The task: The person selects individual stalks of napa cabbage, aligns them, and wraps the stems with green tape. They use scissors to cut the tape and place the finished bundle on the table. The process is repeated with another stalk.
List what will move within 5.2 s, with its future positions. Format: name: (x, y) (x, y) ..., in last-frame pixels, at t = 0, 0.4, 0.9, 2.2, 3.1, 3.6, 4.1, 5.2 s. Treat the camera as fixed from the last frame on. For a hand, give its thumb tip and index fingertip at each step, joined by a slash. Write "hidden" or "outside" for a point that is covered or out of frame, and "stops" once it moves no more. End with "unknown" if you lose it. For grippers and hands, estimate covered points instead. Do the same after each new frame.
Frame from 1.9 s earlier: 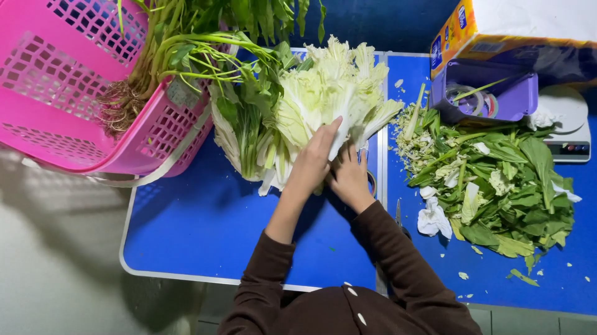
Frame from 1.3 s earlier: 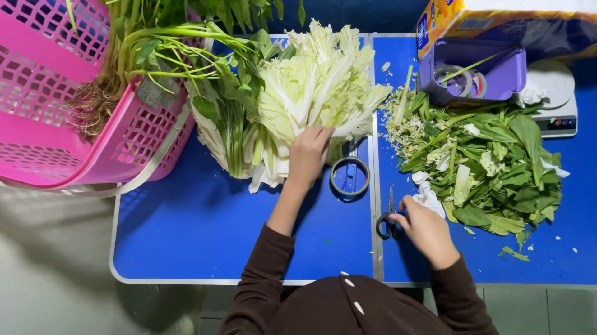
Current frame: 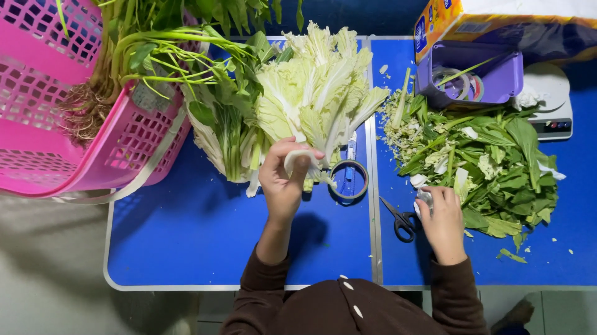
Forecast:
bunch of napa cabbage stalks: (303, 163) (288, 166) (311, 157) (342, 164) (338, 163) (340, 168) stops
green tape roll: (348, 180) (348, 181) hidden (325, 194) stops
crumpled white tissue: (424, 200) (420, 215) stops
left hand: (310, 156)/(309, 152) (294, 153)/(293, 148) (300, 153)/(301, 134) (338, 162)/(342, 142) (336, 165)/(339, 145) (337, 167)/(342, 149) (337, 170)/(345, 150) (345, 174)/(347, 147)
right hand: (417, 202)/(423, 191) (353, 168)/(352, 161) (325, 167)/(327, 144) (348, 159)/(360, 146) (344, 157)/(349, 157) (345, 160)/(352, 160) (340, 163)/(340, 162) (345, 159)/(347, 162)

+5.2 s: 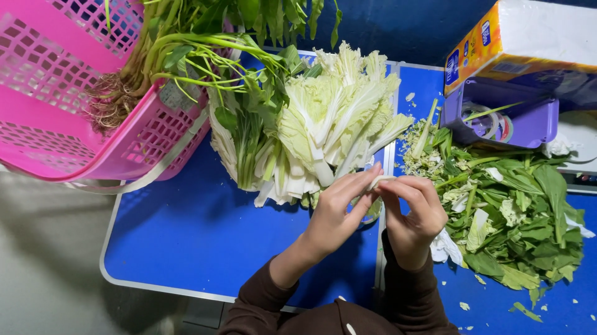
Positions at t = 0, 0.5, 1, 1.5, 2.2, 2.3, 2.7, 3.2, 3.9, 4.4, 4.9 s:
bunch of napa cabbage stalks: (375, 188) (378, 187) (368, 188) (314, 171) (306, 168) (303, 168) (300, 169) (303, 169) (314, 167) (339, 185) (346, 185)
left hand: (374, 191)/(381, 165) (380, 195)/(381, 170) (374, 184)/(377, 169) (315, 165)/(316, 155) (310, 162)/(307, 150) (309, 161)/(306, 151) (305, 162)/(302, 150) (309, 164)/(306, 150) (315, 166)/(315, 153) (341, 181)/(343, 165) (342, 183)/(349, 163)
right hand: (378, 177)/(380, 180) (390, 176)/(392, 179) (390, 176)/(393, 179) (445, 160)/(447, 158) (361, 159)/(369, 152) (362, 161)/(372, 152) (358, 166)/(372, 160) (339, 148)/(327, 132) (391, 134)/(413, 122) (340, 186)/(348, 177) (350, 184)/(365, 179)

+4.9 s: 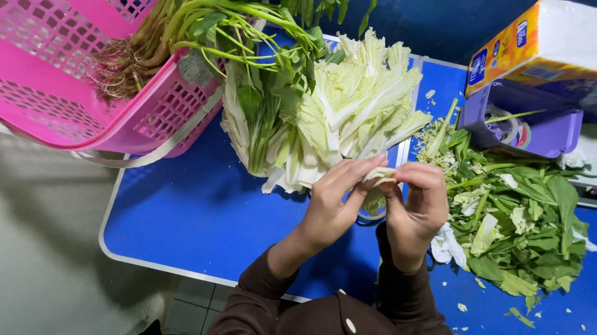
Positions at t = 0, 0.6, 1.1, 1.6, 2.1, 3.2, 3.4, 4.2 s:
bunch of napa cabbage stalks: (377, 179) (350, 168) (322, 165) (328, 169) (349, 165) (380, 182) stops
left hand: (374, 177)/(385, 156) (358, 166)/(357, 149) (332, 161)/(332, 151) (340, 165)/(338, 155) (349, 169)/(355, 154) (375, 186)/(383, 158) (392, 205)/(390, 166) (379, 190)/(392, 164)
right hand: (381, 177)/(397, 174) (367, 177)/(380, 164) (359, 142)/(359, 127) (358, 127)/(352, 115) (430, 181)/(456, 160) (389, 188)/(400, 184) (399, 188)/(406, 185) (388, 192)/(400, 188)

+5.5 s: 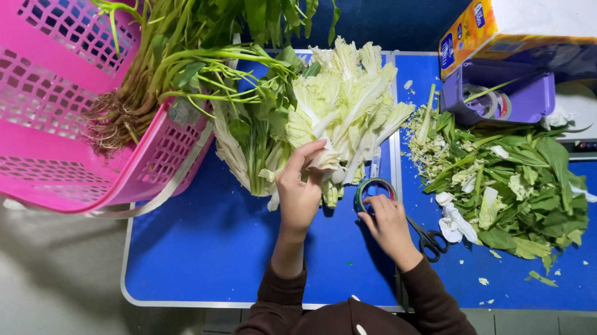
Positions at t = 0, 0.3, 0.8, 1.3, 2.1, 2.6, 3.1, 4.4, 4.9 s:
bunch of napa cabbage stalks: (324, 160) (320, 162) (346, 190) (340, 187) (348, 200) (343, 193) (340, 191) (348, 194) (349, 196)
green tape roll: (375, 196) (376, 188) (367, 171) (376, 160) (355, 170) (347, 161) (342, 160) (354, 166) (354, 167)
crumpled white tissue: (455, 223) (455, 223) (455, 223) (455, 223) (436, 194) (436, 239) stops
left hand: (327, 162)/(327, 141) (317, 164)/(322, 148) (331, 193)/(355, 183) (327, 193)/(345, 177) (344, 202)/(349, 194) (328, 194)/(340, 187) (337, 193)/(337, 184) (343, 199)/(345, 188) (342, 199)/(346, 189)
right hand: (357, 214)/(365, 204) (385, 197)/(383, 191) (396, 162)/(388, 158) (391, 183)/(373, 177) (425, 195)/(430, 185) (488, 157)/(494, 152) unknown

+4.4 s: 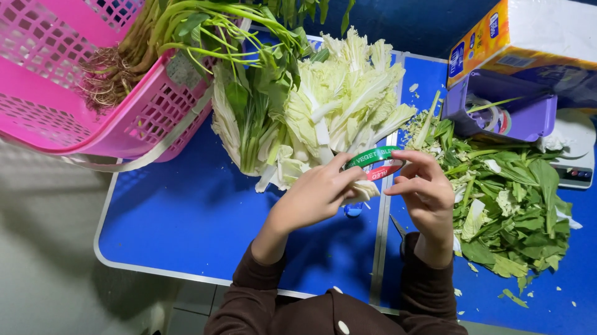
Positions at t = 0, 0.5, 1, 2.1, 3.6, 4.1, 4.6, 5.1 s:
bunch of napa cabbage stalks: (361, 191) (362, 193) (366, 203) (361, 199) (363, 223) (365, 220) (357, 206) (356, 201)
green tape roll: (375, 163) (376, 163) (376, 173) (377, 155) (396, 185) (396, 180) (386, 160) (389, 159)
left hand: (355, 195)/(359, 184) (355, 195)/(361, 186) (363, 204)/(373, 192) (360, 200)/(361, 193) (361, 222)/(371, 215) (361, 218)/(375, 213) (344, 203)/(369, 204) (363, 206)/(371, 196)
right hand: (397, 176)/(384, 186) (415, 164)/(389, 166) (397, 162)/(389, 154) (424, 174)/(410, 153) (422, 174)/(431, 175) (430, 178)/(435, 184) (450, 175)/(483, 163) (394, 193)/(400, 183)

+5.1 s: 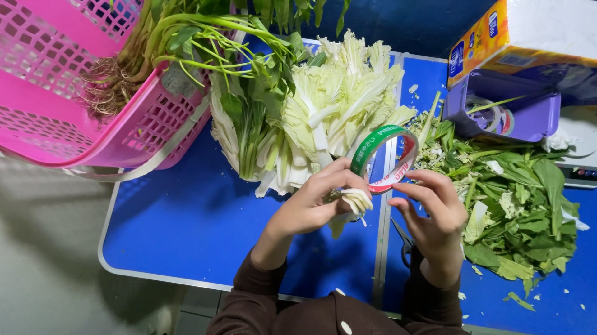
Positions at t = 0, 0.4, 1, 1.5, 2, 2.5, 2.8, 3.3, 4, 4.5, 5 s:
bunch of napa cabbage stalks: (353, 202) (354, 197) (368, 225) (369, 217) (372, 219) (373, 220) (372, 205) (369, 202) (379, 218) (370, 210) (374, 210)
green tape roll: (384, 159) (390, 161) (395, 179) (389, 166) (385, 160) (382, 160) (383, 165) (371, 164) (391, 159) (393, 162) (378, 176)
left hand: (359, 206)/(368, 196) (364, 204)/(373, 195) (371, 225)/(381, 219) (370, 218)/(376, 211) (370, 220)/(383, 215) (374, 219)/(381, 212) (372, 207)/(374, 201) (366, 206)/(367, 198) (376, 216)/(374, 211) (368, 209)/(379, 202) (372, 210)/(375, 202)
right hand: (391, 192)/(397, 183) (402, 188)/(397, 175) (429, 190)/(412, 159) (399, 190)/(401, 146) (407, 185)/(396, 173) (409, 179)/(395, 178) (392, 180)/(405, 177) (396, 168)/(392, 167) (406, 176)/(400, 153) (405, 180)/(401, 157) (392, 193)/(385, 172)

